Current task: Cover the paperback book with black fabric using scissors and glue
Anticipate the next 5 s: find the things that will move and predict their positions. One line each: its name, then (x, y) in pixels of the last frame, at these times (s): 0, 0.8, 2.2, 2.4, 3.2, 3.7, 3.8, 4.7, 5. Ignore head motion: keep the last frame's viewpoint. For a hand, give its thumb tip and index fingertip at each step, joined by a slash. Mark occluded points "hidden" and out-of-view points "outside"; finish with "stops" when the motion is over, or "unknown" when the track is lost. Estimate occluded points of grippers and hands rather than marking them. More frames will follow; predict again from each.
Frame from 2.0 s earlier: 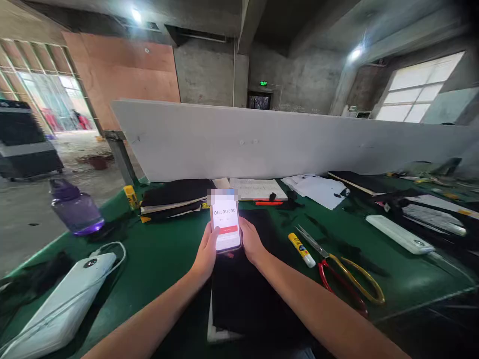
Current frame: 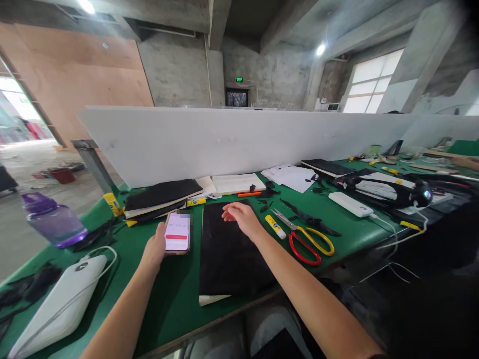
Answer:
smartphone: (177, 232) (175, 232) (168, 243) stops
scissors with red and yellow handles: (299, 233) (296, 231) (300, 235) (299, 234) (296, 261) (298, 245) (300, 235) (270, 216) (266, 206)
left hand: (165, 224)/(174, 236) (182, 233)/(181, 225) (214, 284)/(217, 255) unknown
right hand: (227, 207)/(223, 210) (299, 230)/(297, 227) (303, 246)/(312, 245) (304, 247)/(312, 242) (306, 289)/(310, 269) (303, 265)/(307, 250) (304, 254)/(309, 240) (275, 225)/(279, 219) (269, 213)/(273, 206)

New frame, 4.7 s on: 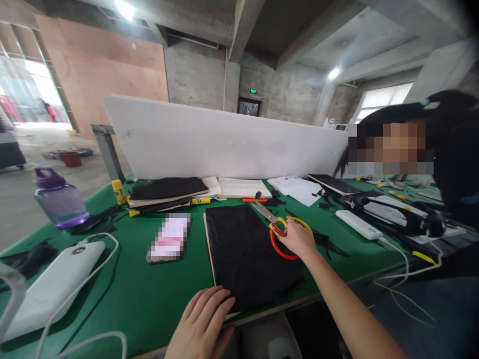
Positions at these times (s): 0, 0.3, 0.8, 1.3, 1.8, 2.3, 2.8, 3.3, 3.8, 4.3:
scissors with red and yellow handles: (276, 224) (272, 214) (271, 204) (290, 205) (291, 207) (297, 204) (309, 202) (314, 248) (301, 225) (303, 218)
paperback book covered in black fabric: (249, 255) (247, 255) (248, 255) (249, 254) (257, 249) (261, 248) (259, 249) (263, 253) (249, 262) (246, 269)
left hand: (233, 320)/(236, 300) (232, 319)/(235, 304) (230, 320)/(234, 302) (229, 316)/(233, 300) (280, 331)/(273, 303) (214, 227)/(206, 212) (213, 232)/(209, 225) (209, 268)/(205, 260) unknown
right hand: (282, 234)/(286, 228) (276, 221)/(280, 215) (273, 210)/(278, 204) (290, 215)/(295, 209) (290, 217)/(294, 210) (294, 214)/(300, 209) (305, 214)/(312, 210) (316, 261)/(320, 254) (297, 233)/(299, 231) (296, 223)/(295, 219)

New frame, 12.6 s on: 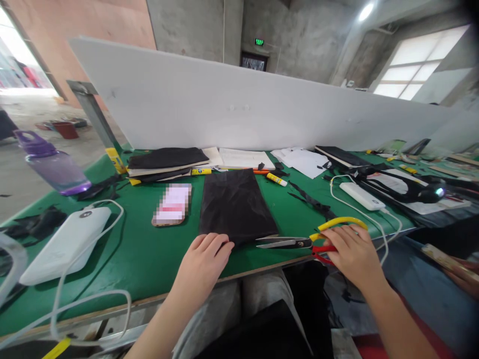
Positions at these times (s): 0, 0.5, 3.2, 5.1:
scissors with red and yellow handles: (312, 242) (294, 240) (186, 224) (163, 216)
paperback book covered in black fabric: (236, 206) (235, 204) (234, 209) (245, 194)
left hand: (225, 250)/(234, 246) (218, 251)/(224, 243) (199, 226)/(201, 222) (165, 233)/(158, 206)
right hand: (331, 241)/(320, 233) (313, 238)/(302, 231) (244, 250)/(238, 228) (264, 219)/(251, 206)

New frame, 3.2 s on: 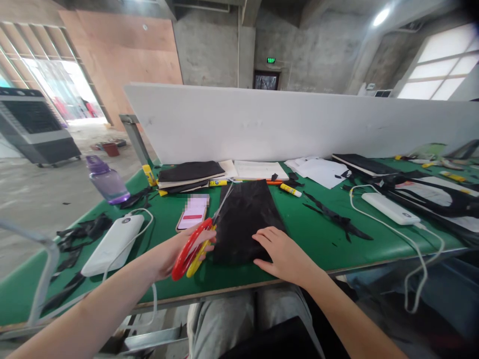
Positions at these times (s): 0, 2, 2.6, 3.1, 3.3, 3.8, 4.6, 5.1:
scissors with red and yellow handles: (205, 231) (186, 224) (176, 246) (187, 240) (191, 240) (187, 242) (195, 240) (194, 241)
paperback book covered in black fabric: (248, 219) (259, 204) stops
left hand: (216, 233)/(218, 230) (188, 239)/(183, 215) (170, 252)/(164, 232) (184, 243)/(177, 228) (186, 243)/(180, 226) (183, 244)/(179, 229) (190, 241)/(189, 229) (188, 241)/(186, 229)
right hand: (257, 259)/(251, 238) (276, 230)/(263, 216) (279, 231)/(264, 217) (280, 232)/(263, 219) (279, 233)/(262, 218) (279, 234)/(261, 220) stops

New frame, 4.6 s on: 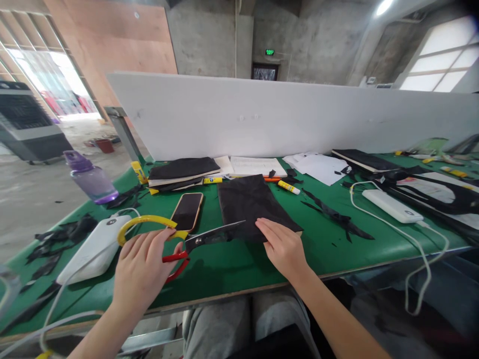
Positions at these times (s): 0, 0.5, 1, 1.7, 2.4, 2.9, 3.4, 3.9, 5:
scissors with red and yellow handles: (182, 244) (182, 245) (182, 246) (182, 249) (183, 259) (171, 260) (181, 254) (192, 249) (200, 249)
left hand: (177, 246)/(175, 232) (175, 246)/(172, 233) (170, 245)/(168, 236) (171, 253)/(169, 240) (180, 264)/(170, 245) (163, 262)/(155, 254) (169, 254)/(162, 249) (182, 251)/(176, 238) (193, 255)/(188, 241)

